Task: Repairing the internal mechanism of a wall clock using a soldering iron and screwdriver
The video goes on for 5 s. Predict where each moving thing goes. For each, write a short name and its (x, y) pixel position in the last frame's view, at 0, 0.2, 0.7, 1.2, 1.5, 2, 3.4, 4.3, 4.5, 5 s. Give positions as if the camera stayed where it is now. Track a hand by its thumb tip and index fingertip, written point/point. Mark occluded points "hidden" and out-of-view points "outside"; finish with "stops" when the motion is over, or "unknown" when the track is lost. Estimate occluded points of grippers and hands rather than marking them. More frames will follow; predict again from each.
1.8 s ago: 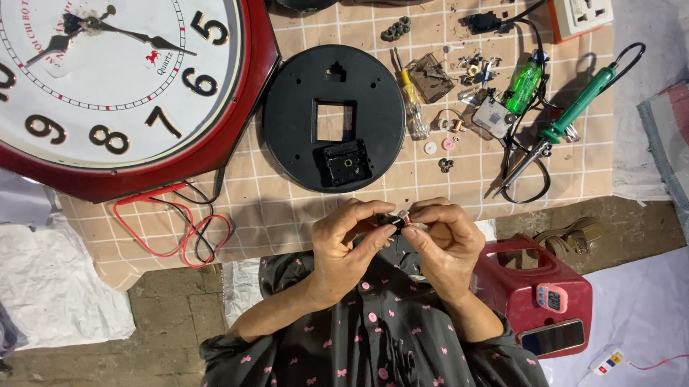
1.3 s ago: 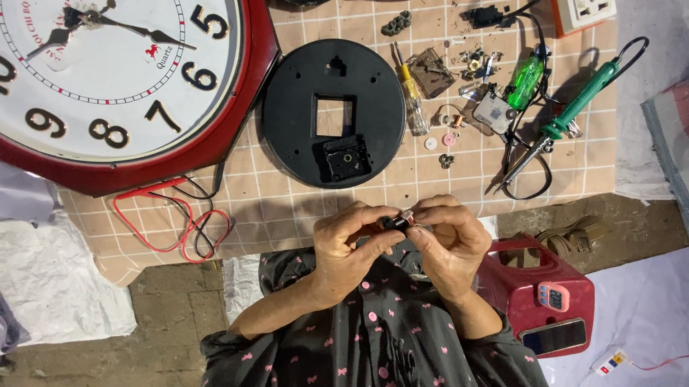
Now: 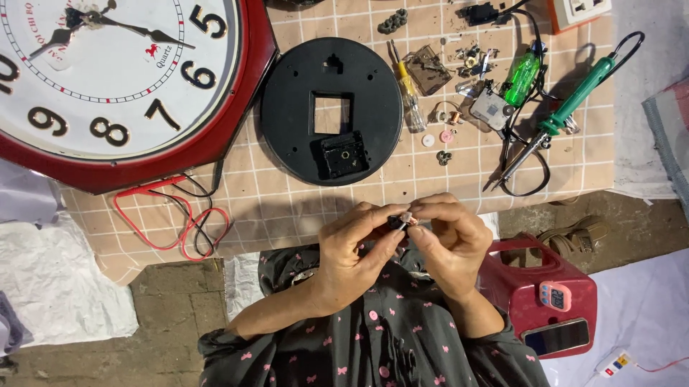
small black plate with copper coil: (399, 220) (402, 220) (395, 227) (400, 227) (402, 230) (405, 232) (388, 223) (390, 231) stops
left hand: (404, 226)/(404, 206) (398, 224)/(402, 210) (377, 224)/(390, 226) (383, 235)/(397, 229) (392, 231)/(406, 235) (396, 232)/(407, 239) (394, 236)/(379, 206) (406, 242)/(404, 221) (404, 239)/(389, 210) (408, 238)/(394, 208)
right hand: (409, 226)/(416, 214) (415, 222)/(422, 209) (428, 230)/(427, 220) (419, 235)/(425, 229) (418, 238)/(421, 232) (414, 237)/(419, 231) (423, 236)/(422, 223) (409, 239)/(412, 232) (408, 237)/(411, 230) (410, 230)/(413, 226)

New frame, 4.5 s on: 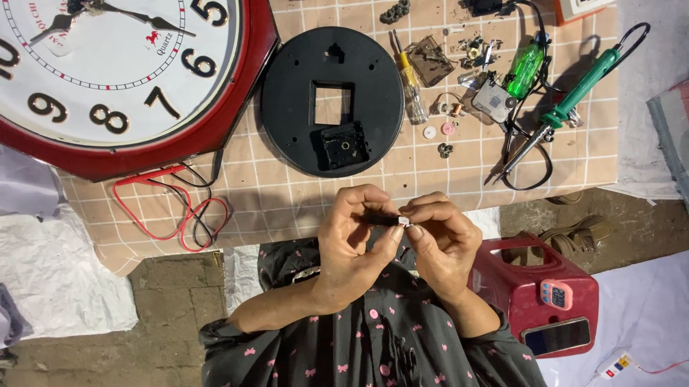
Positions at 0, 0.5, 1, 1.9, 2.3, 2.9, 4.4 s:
small black plate with copper coil: (386, 219) (390, 218) (382, 194) (387, 198) (395, 200) (387, 201) (355, 197)
left hand: (403, 226)/(389, 197) (407, 227)/(394, 195) (391, 204)/(389, 182) (397, 207)/(394, 184) (393, 203)/(401, 184) (404, 206)/(403, 191) (334, 181)/(340, 172)
right hand: (407, 226)/(411, 220) (410, 219)/(413, 215) (411, 204)/(408, 194) (404, 203)/(408, 200) (408, 202)/(406, 202) (401, 202)/(406, 201) (368, 194)/(372, 193)

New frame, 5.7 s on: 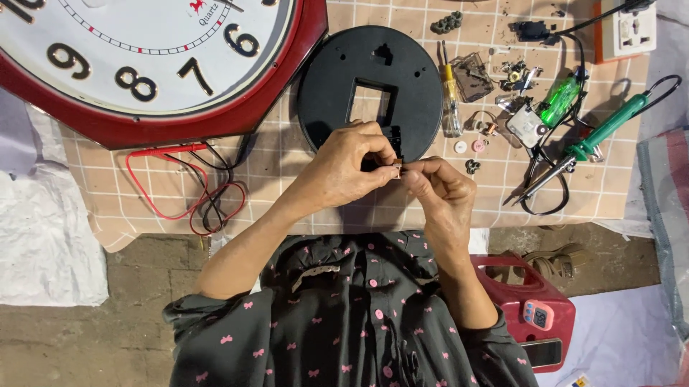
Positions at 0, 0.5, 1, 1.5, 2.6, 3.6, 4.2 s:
small black plate with copper coil: (392, 168) (388, 174) (383, 178) (392, 169) (405, 174) (401, 175) (396, 176)
left hand: (395, 174)/(390, 169) (387, 182)/(385, 179) (382, 183)/(378, 180) (389, 172)/(385, 171) (408, 176)/(396, 178) (399, 177)/(394, 174) (397, 180)/(392, 177)
right hand: (402, 169)/(404, 166) (460, 182)/(458, 176) (454, 186)/(458, 178) (399, 175)/(407, 164) (404, 178)/(410, 175) (404, 178)/(411, 174) (399, 185)/(407, 178)

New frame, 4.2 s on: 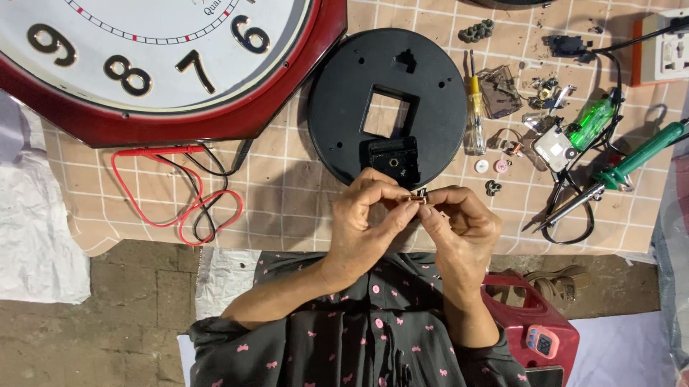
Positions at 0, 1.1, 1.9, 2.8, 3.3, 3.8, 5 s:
small black plate with copper coil: (417, 198) (427, 230) (378, 221) (371, 214) (420, 213) (425, 212) (407, 208)
left hand: (419, 203)/(412, 199) (428, 224)/(430, 222) (371, 209)/(388, 224) (366, 199)/(381, 211) (415, 212)/(415, 208) (421, 219)/(424, 205) (409, 215)/(404, 200)
right hand: (417, 207)/(427, 200) (456, 210)/(441, 200) (458, 215)/(444, 212) (461, 214)/(447, 211) (435, 229)/(435, 207) (427, 219)/(434, 207) (407, 217)/(417, 205)

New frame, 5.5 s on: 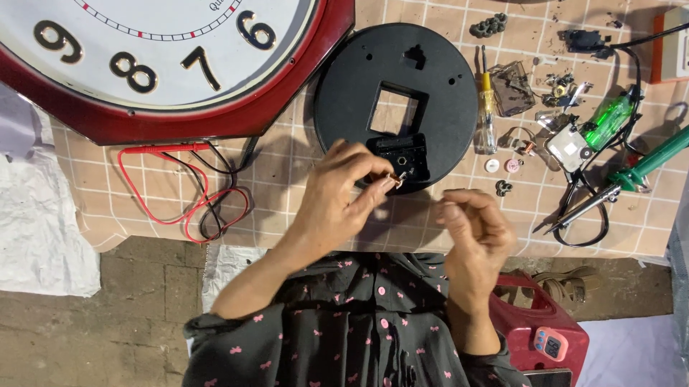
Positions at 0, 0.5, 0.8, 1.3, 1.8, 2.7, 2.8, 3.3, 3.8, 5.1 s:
small black plate with copper coil: (395, 180) (418, 175) (419, 174) (417, 174) (415, 177) (420, 174) stops
small copper coil spool: hidden (473, 217) (472, 215) (457, 215) hidden hidden hidden hidden hidden hidden
left hand: (390, 180)/(392, 177) (414, 168)/(400, 173) (415, 169)/(402, 171) (411, 169)/(403, 170) (411, 173)/(396, 170) (413, 173)/(400, 172) (414, 174)/(403, 173) (422, 167)/(401, 171) (420, 167)/(400, 172) (420, 167)/(410, 169)
right hand: (449, 205)/(449, 196) (481, 200)/(482, 194) (480, 199)/(479, 193) (467, 197)/(467, 192) (417, 190)/(427, 175) (444, 177)/(446, 168) stops

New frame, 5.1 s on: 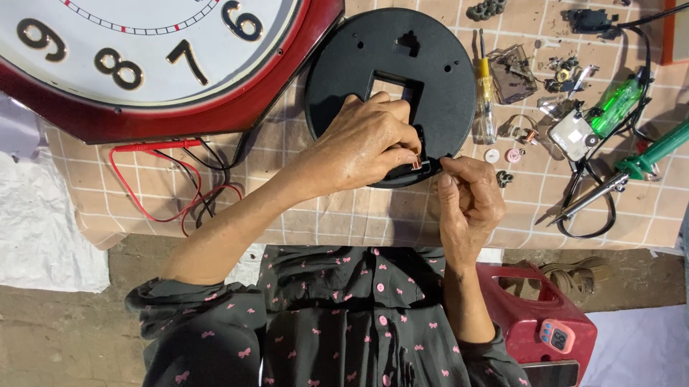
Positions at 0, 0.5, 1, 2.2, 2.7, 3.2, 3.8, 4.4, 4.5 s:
small black plate with copper coil: (417, 162) (418, 159) hidden (393, 173) (397, 175) (414, 186) (418, 210) stops
square black clock movement casing: (418, 153) (418, 153) hidden (396, 156) (399, 158) (414, 169) (431, 192) stops
left hand: (414, 160)/(404, 162) (414, 157)/(402, 158) (427, 173)/(411, 169) (380, 197)/(376, 130) (388, 188)/(384, 130) (405, 200)/(405, 144) (412, 216)/(423, 168) stops
right hand: (444, 171)/(445, 160) (442, 172)/(444, 161) (444, 180)/(453, 166) (534, 164)/(538, 167) (527, 167)/(530, 164) (523, 195)/(526, 187) (437, 211)/(445, 202) (433, 217)/(434, 199) (433, 216)/(435, 200)

